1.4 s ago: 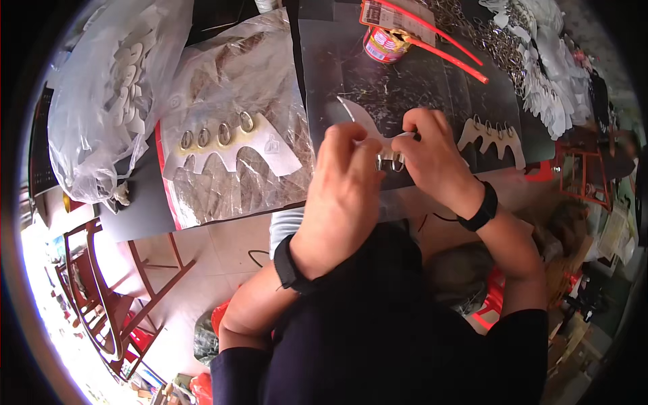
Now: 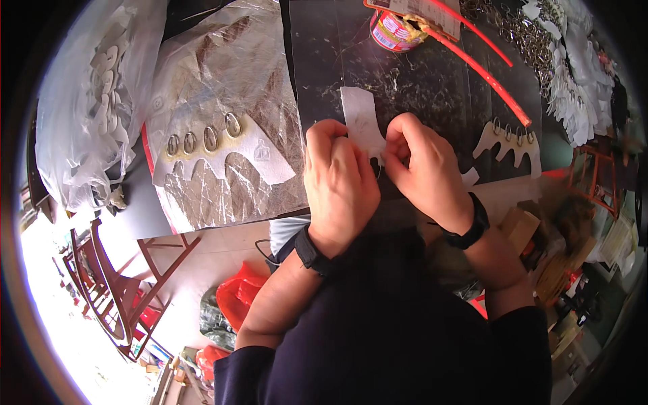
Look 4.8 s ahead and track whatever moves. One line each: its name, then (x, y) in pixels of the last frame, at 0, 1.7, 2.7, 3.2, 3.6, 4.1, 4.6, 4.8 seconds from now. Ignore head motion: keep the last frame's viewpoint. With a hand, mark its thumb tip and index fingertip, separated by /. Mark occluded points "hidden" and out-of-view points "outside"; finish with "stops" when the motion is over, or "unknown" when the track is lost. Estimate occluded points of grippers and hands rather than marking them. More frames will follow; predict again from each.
white scalloped shoe piece with metal rings: (375, 148) (382, 145) (383, 146) (380, 148) (382, 146) (388, 158) (385, 176) (389, 178)
left hand: (358, 156)/(353, 152) (358, 146)/(360, 137) (364, 147)/(367, 136) (361, 147)/(353, 115) (360, 145)/(351, 115) (365, 152)/(347, 127) (365, 169)/(357, 140) (371, 170)/(355, 142)
right hand: (391, 151)/(393, 136) (384, 147)/(386, 137) (385, 140)/(394, 128) (389, 140)/(391, 129) (391, 142)/(394, 121) (397, 153)/(390, 121) (389, 175)/(370, 129) (381, 165)/(368, 130)

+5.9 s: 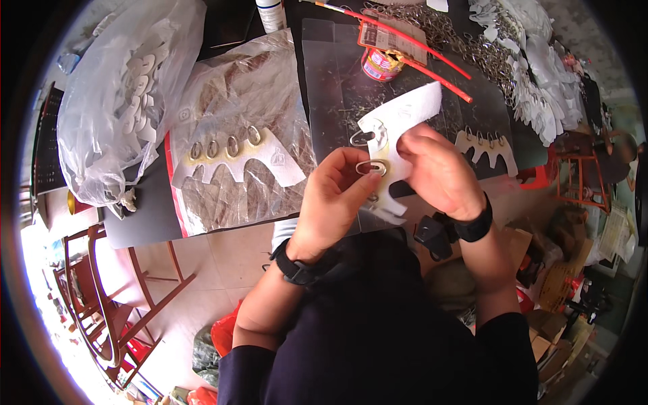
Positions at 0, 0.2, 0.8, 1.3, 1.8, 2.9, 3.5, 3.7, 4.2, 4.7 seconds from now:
white scalloped shoe piece with metal rings: (390, 157) (390, 172) (398, 174) (375, 155) (344, 148) (349, 156) (365, 173) (370, 174) (371, 160) (373, 156)
left hand: (379, 176)/(373, 161) (374, 183)/(372, 166) (377, 201)/(373, 175) (370, 165)/(373, 140) (349, 157)/(341, 141) (347, 165)/(349, 144) (380, 168)/(359, 149) (369, 150)/(374, 165) (363, 167)/(366, 169) (366, 170)/(363, 167)
right hand: (411, 136)/(390, 121) (438, 151)/(459, 107) (428, 161)/(416, 129) (418, 153)/(416, 120) (395, 147)/(389, 134) (374, 157)/(378, 147) (382, 159)/(388, 153) (383, 149)/(388, 145) (393, 163)/(393, 154) (384, 170)/(389, 164)

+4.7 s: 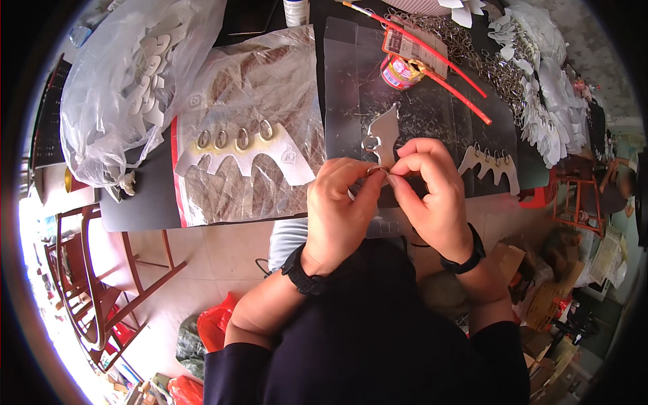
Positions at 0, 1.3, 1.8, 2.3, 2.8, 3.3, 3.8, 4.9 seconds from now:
white scalloped shoe piece with metal rings: (386, 164) (388, 170) (388, 174) (389, 172) (386, 178) (384, 188) (381, 168) (384, 143)
left hand: (377, 177)/(375, 174) (380, 177)/(375, 178) (375, 179)/(380, 167) (374, 179)/(379, 168) (374, 180)/(378, 174) (372, 180)/(373, 165) (388, 171)/(378, 164) (388, 158)/(388, 154)
right hand: (395, 178)/(402, 174) (398, 181)/(404, 167) (398, 173)/(401, 170) (396, 172)/(401, 164) (395, 177)/(400, 167) (395, 174)/(402, 135) (402, 164)/(416, 138) (402, 160)/(413, 143)

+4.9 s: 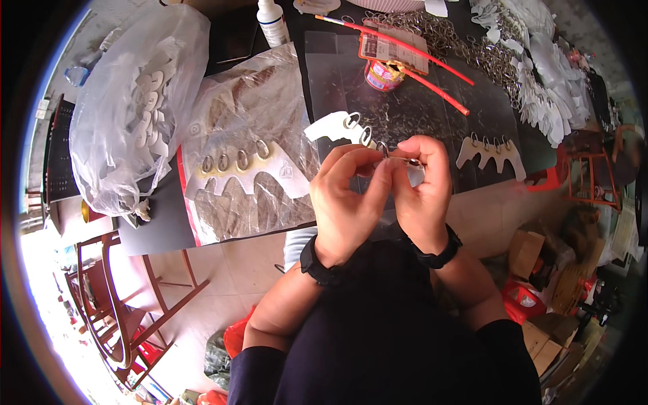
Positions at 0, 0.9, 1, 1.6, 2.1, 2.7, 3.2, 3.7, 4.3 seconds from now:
white scalloped shoe piece with metal rings: (373, 148) (377, 160) (378, 160) (381, 157) (384, 175) (390, 191) (391, 189) (391, 189) (391, 198)
left hand: (378, 162)/(377, 158) (371, 165)/(370, 163) (371, 164)/(371, 164) (379, 165)/(376, 159) (373, 175)/(369, 172) (378, 185)/(377, 185) (380, 187)/(378, 186) (378, 188)/(376, 187) (378, 198)/(374, 192)
right hand: (393, 162)/(401, 144) (392, 166)/(391, 146) (393, 164)/(393, 139) (396, 163)/(398, 125) (403, 171)/(403, 131) (408, 184)/(405, 150) (411, 184)/(409, 154) (412, 187)/(407, 156) (412, 192)/(403, 155)

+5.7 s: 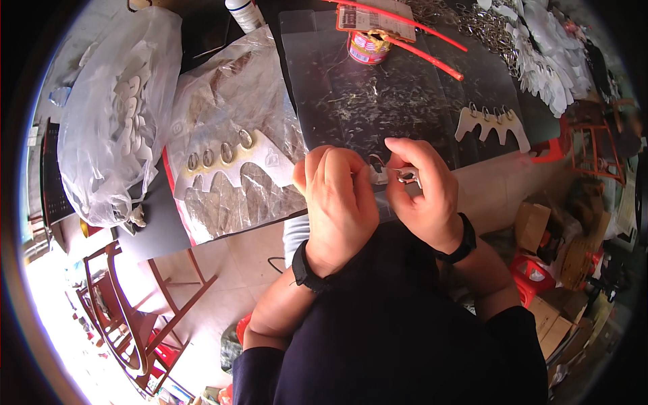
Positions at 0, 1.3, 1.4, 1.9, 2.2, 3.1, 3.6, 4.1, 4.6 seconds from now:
white scalloped shoe piece with metal rings: (377, 178) (383, 190) (384, 190) (384, 184) (384, 183) (386, 191) (389, 189) (361, 140) (393, 133)
left hand: (362, 173)/(361, 168) (368, 181)/(362, 176) (370, 180)/(364, 174) (367, 175)/(363, 174) (368, 175)/(363, 173) (379, 189)/(373, 164) (381, 182)/(376, 160) (339, 155)/(334, 142) (374, 174)/(379, 150)
right hand: (394, 172)/(389, 137) (402, 173)/(402, 133) (402, 173)/(401, 134) (404, 167)/(395, 123) (405, 168)/(391, 122) (409, 166)/(395, 126) (411, 167)/(400, 125) (397, 157)/(405, 108) (427, 140)/(415, 122)

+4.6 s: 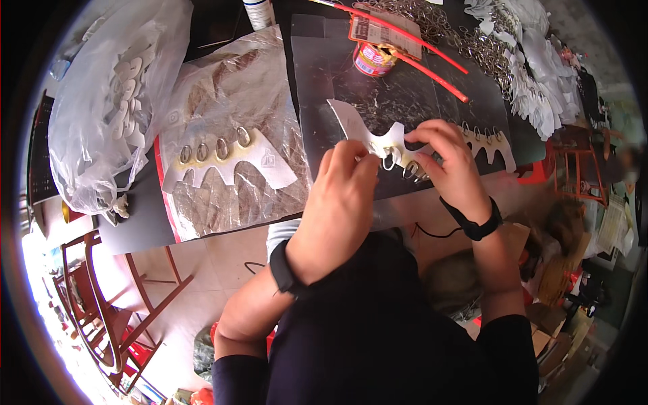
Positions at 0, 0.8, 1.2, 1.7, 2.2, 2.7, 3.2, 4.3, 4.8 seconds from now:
left hand: (369, 183)/(376, 160) (382, 152)/(385, 145) (381, 151)/(382, 146) (381, 149)/(377, 147) (381, 152)/(384, 145) (375, 149)/(376, 142) (379, 147)/(378, 142) (377, 144)/(374, 135) (380, 139)/(372, 133)
right hand: (420, 155)/(411, 137) (403, 152)/(398, 136) (399, 156)/(393, 135) (400, 156)/(405, 139) (400, 156)/(406, 143) (401, 157)/(408, 146) (401, 155)/(409, 142) (398, 154)/(400, 147) (397, 154)/(393, 147)

